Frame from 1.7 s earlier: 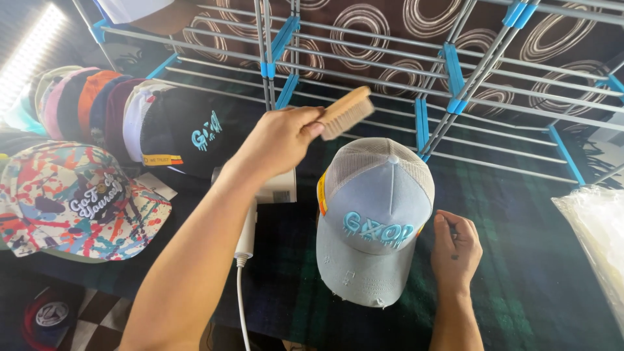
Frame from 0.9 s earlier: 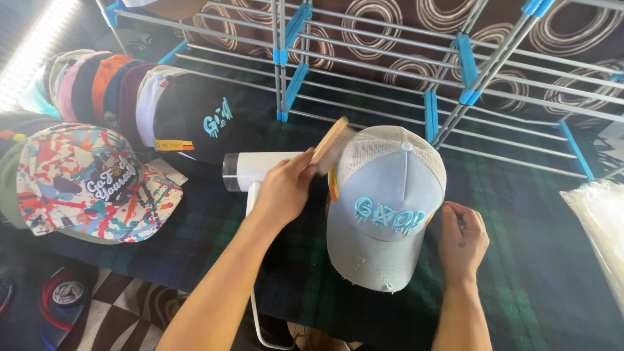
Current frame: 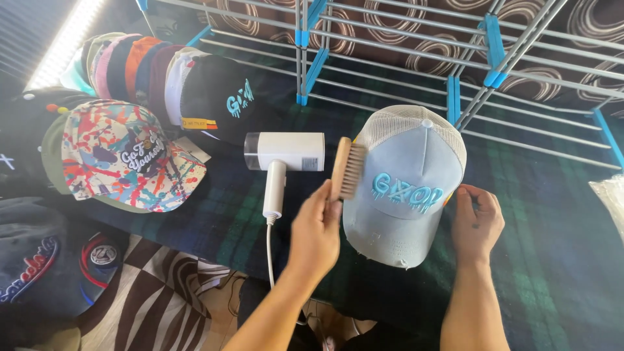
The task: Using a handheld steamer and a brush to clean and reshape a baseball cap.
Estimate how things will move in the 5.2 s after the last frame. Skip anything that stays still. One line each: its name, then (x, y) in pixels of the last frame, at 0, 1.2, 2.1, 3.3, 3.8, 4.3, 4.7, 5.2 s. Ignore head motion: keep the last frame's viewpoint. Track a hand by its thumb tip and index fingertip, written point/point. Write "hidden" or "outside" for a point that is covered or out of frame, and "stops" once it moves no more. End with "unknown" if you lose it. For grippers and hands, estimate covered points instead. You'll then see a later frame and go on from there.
wooden cleaning brush: (341, 180) (330, 129) (331, 156) (413, 97) (378, 110) (365, 106) (365, 121) (334, 208)
left hand: (337, 203)/(329, 183) (317, 142)/(317, 126) (320, 172)/(321, 161) (400, 88)/(405, 99) (364, 111)/(382, 112) (348, 107)/(359, 111) (371, 152)/(359, 135) (354, 223)/(343, 221)
right hand: (462, 193)/(460, 189) (462, 192)/(462, 188) (464, 192)/(462, 189) (475, 195)/(469, 192) (473, 192)/(467, 189) (470, 194)/(463, 191) (432, 191)/(467, 162) (427, 122)/(423, 131)

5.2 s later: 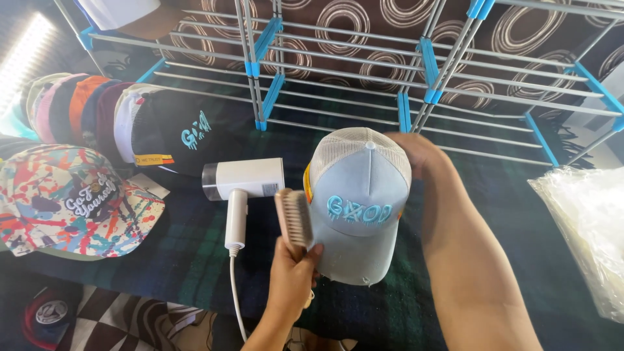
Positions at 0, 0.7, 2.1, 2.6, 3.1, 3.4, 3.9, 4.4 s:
wooden cleaning brush: (296, 234) (300, 236) (302, 238) (343, 111) (356, 129) (374, 128) (356, 123) (345, 113)
left hand: (318, 247)/(307, 246) (319, 247)/(314, 239) (321, 253)/(310, 248) (334, 128)/(330, 103) (337, 129)/(334, 135) (354, 130)/(353, 134) (332, 128)/(330, 131) (326, 118)/(324, 117)
right hand: (376, 143)/(374, 150) (376, 149)/(373, 142) (380, 129)/(376, 137) (403, 135)/(388, 136) (360, 177)/(408, 138) (352, 172)/(424, 128) (362, 174)/(436, 130) (360, 174)/(438, 132)

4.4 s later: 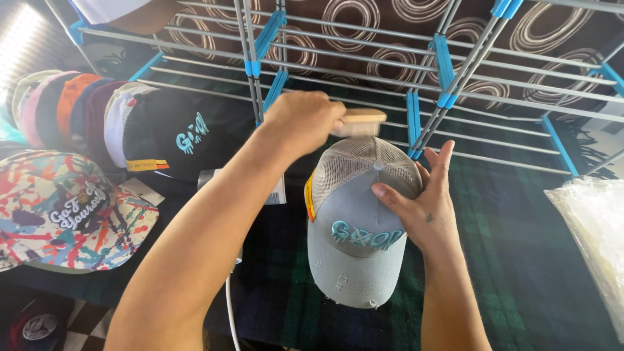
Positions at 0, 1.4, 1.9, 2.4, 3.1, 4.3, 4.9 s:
wooden cleaning brush: (351, 120) (334, 131) (302, 162) (288, 217) (393, 202) (434, 216) (482, 247)
left hand: (330, 125)/(328, 123) (318, 142)/(318, 143) (285, 174)/(285, 169) (277, 245)/(271, 223) outside/(313, 308) (317, 299)/(316, 271) (251, 219)/(243, 213)
right hand: (366, 191)/(454, 144) (403, 189)/(442, 164) (430, 228)/(468, 199) (419, 291)/(431, 267) (414, 239)/(425, 201) (434, 220)/(432, 200) (482, 254)/(485, 243)

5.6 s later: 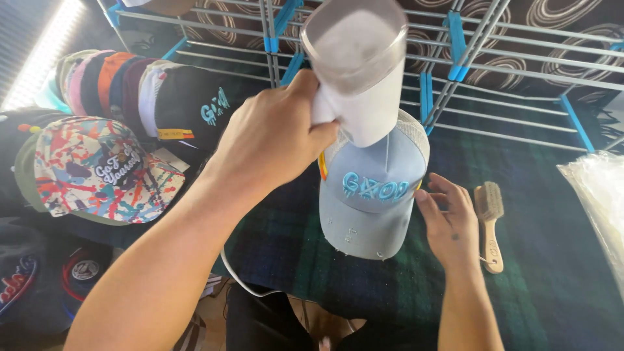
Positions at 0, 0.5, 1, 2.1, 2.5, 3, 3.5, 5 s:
white handheld steamer: (358, 78) (382, 103) (309, 200) (318, 199) (291, 214) (363, 75) (270, 131) (297, 117)
left hand: (333, 123)/(310, 101) (337, 148)/(324, 130) (304, 222)/(285, 210) (297, 228)/(290, 222) (266, 245)/(264, 240) (328, 112)/(320, 84) (265, 170)/(257, 149) (287, 164)/(276, 143)
right hand: (419, 191)/(430, 176) (411, 195)/(423, 180) (410, 196)/(425, 181) (401, 245)/(396, 236) stops

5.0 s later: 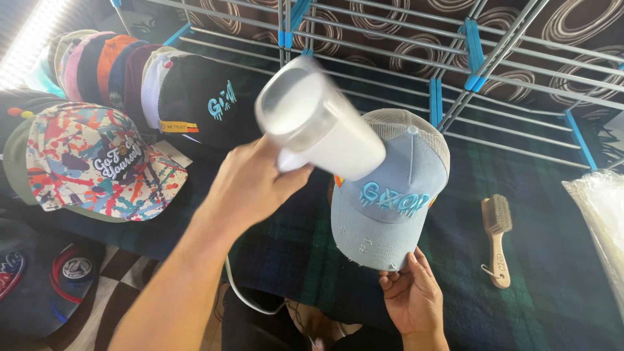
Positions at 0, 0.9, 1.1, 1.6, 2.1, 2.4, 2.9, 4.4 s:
white handheld steamer: (322, 122) (399, 65) (399, 61) (324, 76) (298, 126) (288, 114) (287, 139) (351, 83)
left hand: (305, 170)/(293, 146) (361, 99)/(355, 71) (365, 89)/(359, 62) (303, 99)/(297, 88) (286, 152)/(284, 153) (278, 146)/(272, 144) (276, 167)/(273, 160) (331, 92)/(318, 98)
right hand: (412, 255)/(407, 243) (412, 254)/(405, 245) (410, 254)/(407, 247) (412, 256)/(411, 251) (414, 255)/(414, 252) (415, 256)/(411, 248) (413, 254)/(413, 248) (411, 266)/(407, 263)

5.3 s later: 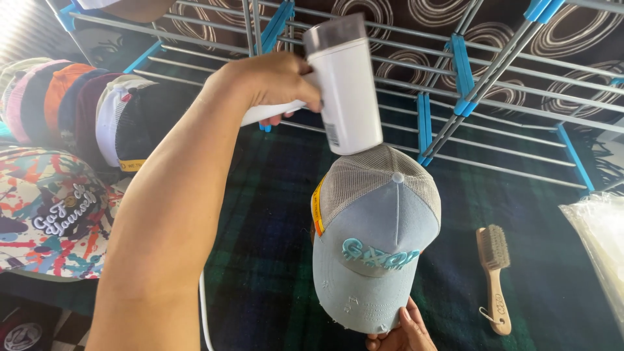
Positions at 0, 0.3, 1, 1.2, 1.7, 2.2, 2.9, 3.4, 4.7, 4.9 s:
white handheld steamer: (344, 88) (298, 126) outside outside (545, 102) (424, 99) (428, 118) (467, 106) (485, 145) (474, 139)
left hand: (315, 108)/(311, 95) (276, 142)/(274, 127) (529, 306)/(510, 220) (613, 346)/(606, 265) (403, 333)/(398, 304) (368, 329)/(359, 303) (371, 322)/(356, 306) (366, 322)/(355, 307) (350, 327)/(353, 309) (350, 331)/(353, 310)
right hand: (402, 301)/(397, 295) (402, 303)/(397, 295) (551, 338)/(520, 247) outside/(587, 296) (545, 159)/(548, 135) (449, 119)/(449, 109) (444, 124)/(455, 141) (487, 132)/(481, 132) (498, 168)/(487, 177) (484, 159)/(478, 169)

